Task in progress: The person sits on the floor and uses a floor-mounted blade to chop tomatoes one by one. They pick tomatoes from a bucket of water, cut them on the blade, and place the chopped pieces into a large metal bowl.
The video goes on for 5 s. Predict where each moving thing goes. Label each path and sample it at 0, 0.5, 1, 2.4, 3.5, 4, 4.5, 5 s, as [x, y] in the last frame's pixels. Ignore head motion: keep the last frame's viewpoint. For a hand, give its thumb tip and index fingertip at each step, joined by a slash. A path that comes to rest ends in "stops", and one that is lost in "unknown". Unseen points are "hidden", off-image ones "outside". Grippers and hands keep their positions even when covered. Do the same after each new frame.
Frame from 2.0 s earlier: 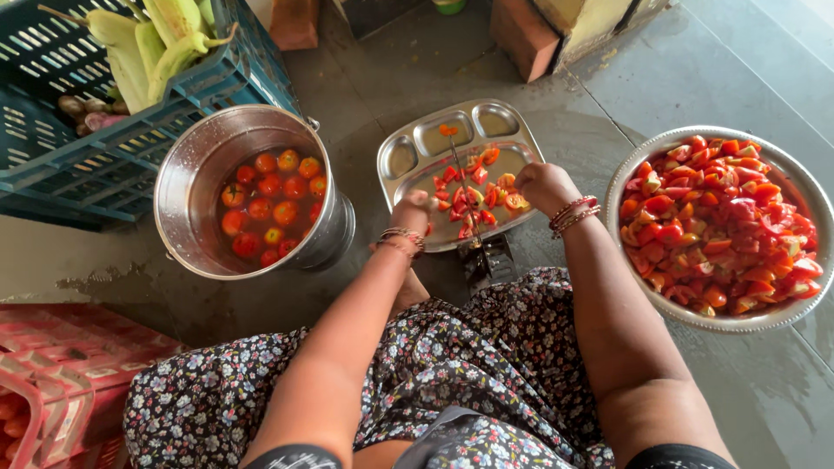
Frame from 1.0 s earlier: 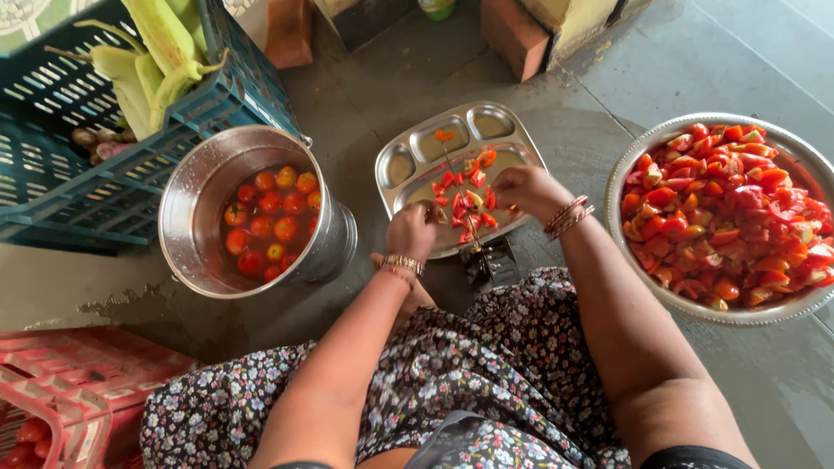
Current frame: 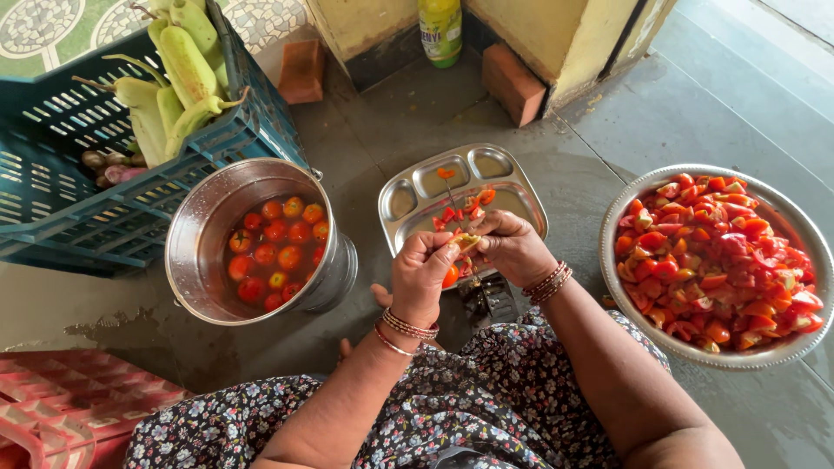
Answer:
small red tomato: [450, 276] [458, 276] hidden [436, 265] hidden hidden hidden hidden
left hand: [451, 247]/[451, 240] [461, 252]/[461, 248] [454, 242]/[448, 241] [437, 238]/[433, 238] [299, 227]/[298, 228] [279, 176]/[273, 178] [430, 238]/[435, 227] [433, 266]/[437, 254]
right hand: [481, 241]/[473, 232] [491, 241]/[486, 231] [468, 244]/[466, 227] [552, 225]/[555, 217] [561, 243]/[561, 243] [565, 245]/[570, 244] [536, 259]/[518, 252] [480, 240]/[464, 231]

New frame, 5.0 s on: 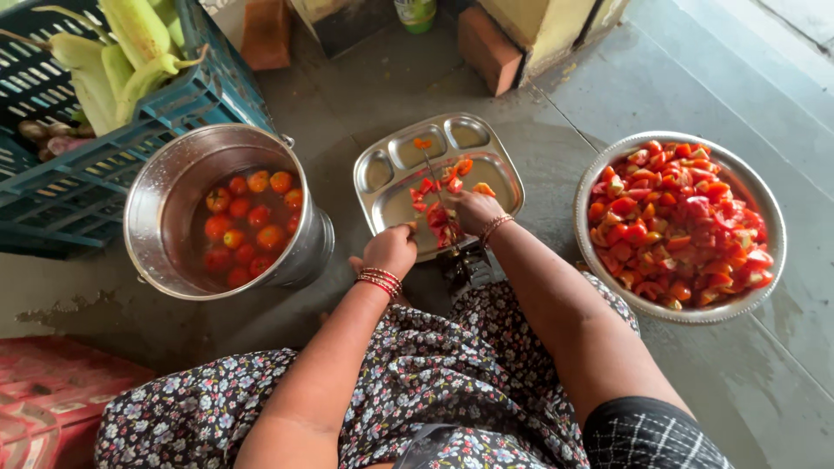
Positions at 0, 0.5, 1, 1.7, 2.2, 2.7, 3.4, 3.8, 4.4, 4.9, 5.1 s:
small red tomato: hidden hidden [435, 208] [436, 195] [440, 191] [446, 199] hidden hidden hidden hidden hidden
red tomato: hidden hidden hidden hidden hidden [439, 228] [414, 241] [439, 208] [444, 181] [453, 211] [446, 209]
left hand: [411, 237]/[415, 225] [423, 225]/[419, 210] [441, 219]/[434, 197] [434, 196]/[430, 191] [439, 191]/[432, 193] [445, 197]/[438, 202] [417, 215]/[416, 206] [441, 215]/[438, 194] [440, 188]/[435, 174] [449, 206]/[444, 205] [430, 212]/[430, 201]
right hand: [458, 211]/[442, 202] [476, 183]/[473, 164] [462, 215]/[451, 197] [451, 191]/[448, 190] [451, 185]/[447, 182] [456, 192]/[453, 192] [519, 206]/[515, 201] [460, 213]/[453, 200] [456, 181]/[452, 174] [460, 206]/[457, 209] [457, 204]/[447, 200]

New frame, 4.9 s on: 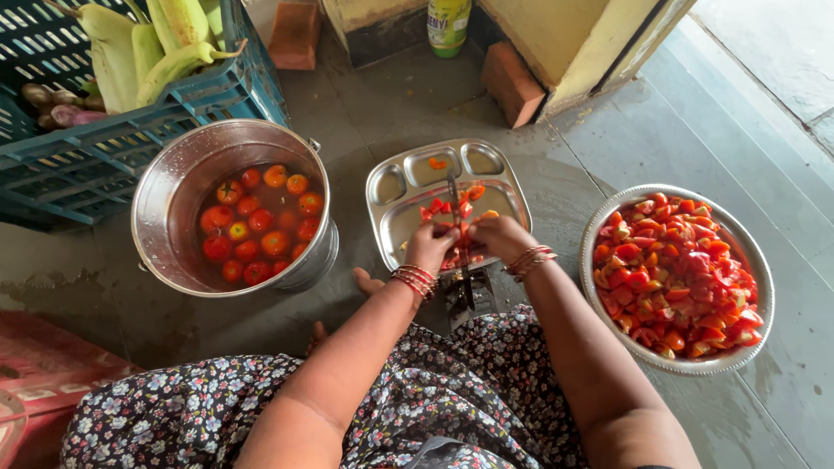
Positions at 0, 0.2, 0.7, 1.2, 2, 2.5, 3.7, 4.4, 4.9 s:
red tomato: [460, 234] [454, 231] [456, 212] [456, 230] [463, 214] [452, 230] hidden hidden hidden
left hand: [458, 229]/[452, 227] [439, 233]/[439, 222] [450, 216]/[446, 213] [452, 231]/[454, 237] [454, 216]/[451, 212] [431, 228]/[435, 219] [450, 210]/[447, 201] [447, 216]/[451, 211] [457, 219]/[450, 217]
right hand: [468, 231]/[464, 233] [466, 229]/[456, 223] [466, 212]/[461, 204] [470, 225]/[463, 221] [473, 207]/[467, 201] [474, 221]/[471, 215] [472, 211]/[469, 208] [475, 216]/[470, 213] [470, 206]/[473, 192]

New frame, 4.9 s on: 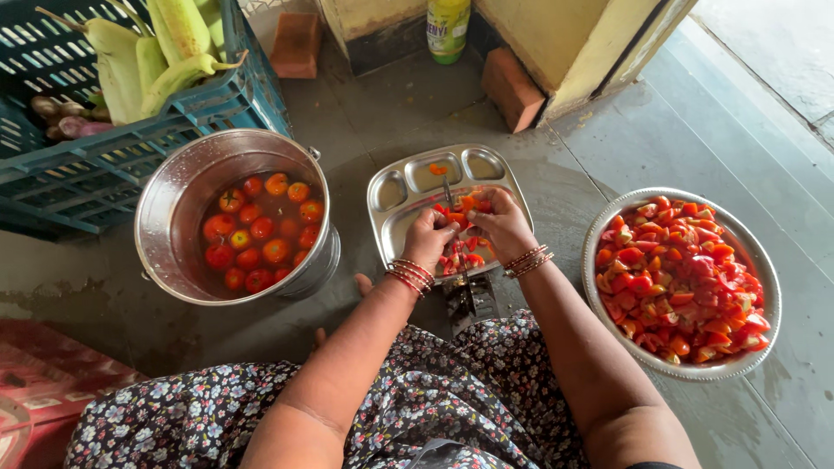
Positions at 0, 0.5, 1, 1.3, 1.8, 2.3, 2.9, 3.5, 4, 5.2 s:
orange-red tomato: hidden hidden hidden hidden hidden [272, 190] [255, 191] [240, 166] [459, 231] [460, 229]
left hand: [458, 224]/[451, 222] [454, 228]/[451, 222] [441, 233]/[436, 213] [293, 173]/[299, 169] [275, 235]/[278, 224] [282, 209]/[278, 167] [271, 240]/[282, 197] [256, 179]/[258, 160] [460, 230]/[458, 223] [447, 230]/[450, 229]
right hand: [471, 211]/[474, 198] [464, 219]/[469, 210] [474, 217]/[474, 192] [503, 208]/[506, 193] [503, 217]/[505, 202] [504, 219]/[508, 201] [506, 219]/[510, 198] [517, 208]/[519, 195] [467, 235]/[462, 222] [469, 221]/[461, 212]

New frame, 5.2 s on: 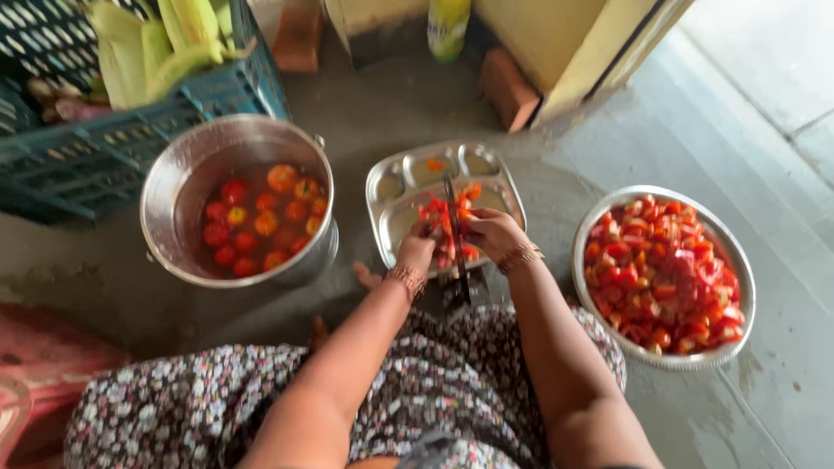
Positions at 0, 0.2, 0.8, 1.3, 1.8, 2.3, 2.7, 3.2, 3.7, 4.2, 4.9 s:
red tomato: hidden hidden [454, 206] [457, 223] [456, 237] [461, 209] [455, 232] [464, 210] hidden hidden hidden
red tomato: hidden hidden hidden hidden hidden hidden hidden hidden hidden [453, 233] [455, 214]
left hand: [444, 222]/[446, 221] [450, 233]/[450, 222] [454, 209]/[453, 208] [455, 233]/[454, 217] [444, 240]/[447, 241] [462, 214]/[455, 208] [449, 236]/[450, 236] [465, 213]/[458, 207] [429, 231]/[435, 215] [454, 240]/[459, 232] [446, 212]/[449, 218]
right hand: [465, 214]/[457, 205] [490, 211]/[476, 203] [468, 204]/[464, 200] [476, 210]/[470, 211] [463, 221]/[459, 220] [472, 205]/[465, 199] [464, 224]/[458, 225] [474, 202]/[465, 196] [472, 218]/[471, 203] [471, 234]/[466, 227] [466, 207]/[466, 200]

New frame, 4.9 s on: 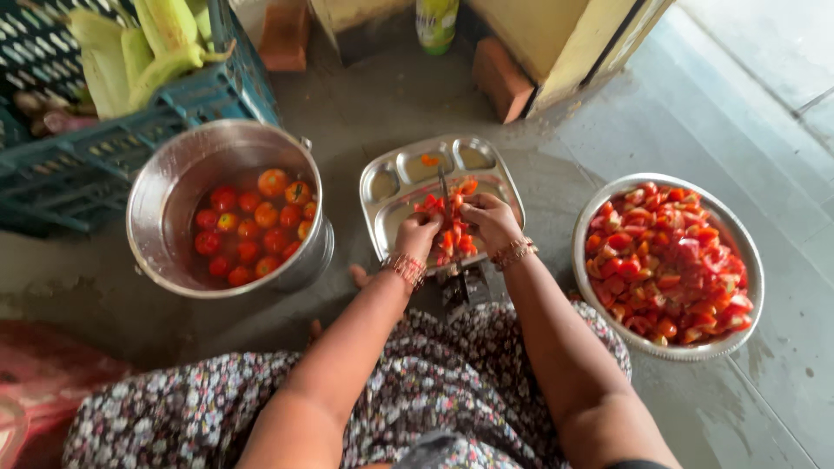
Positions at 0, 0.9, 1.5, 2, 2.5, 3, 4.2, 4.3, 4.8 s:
large red tomato: hidden hidden hidden hidden hidden hidden [441, 223] [451, 231] [454, 207]
left hand: [442, 209]/[445, 215] [449, 214]/[443, 219] [446, 210]/[444, 211] [453, 213]/[451, 216] [341, 189]/[347, 186] [278, 199]/[273, 184] [429, 209]/[433, 206] [446, 220]/[448, 216] [453, 212]/[448, 199]
right hand: [462, 203]/[461, 195] [463, 205]/[464, 204] [462, 207]/[460, 193] [460, 210]/[453, 203] [488, 207]/[484, 188] [485, 210]/[484, 192] [474, 214]/[465, 195] [467, 223]/[461, 210] [467, 208]/[462, 206]

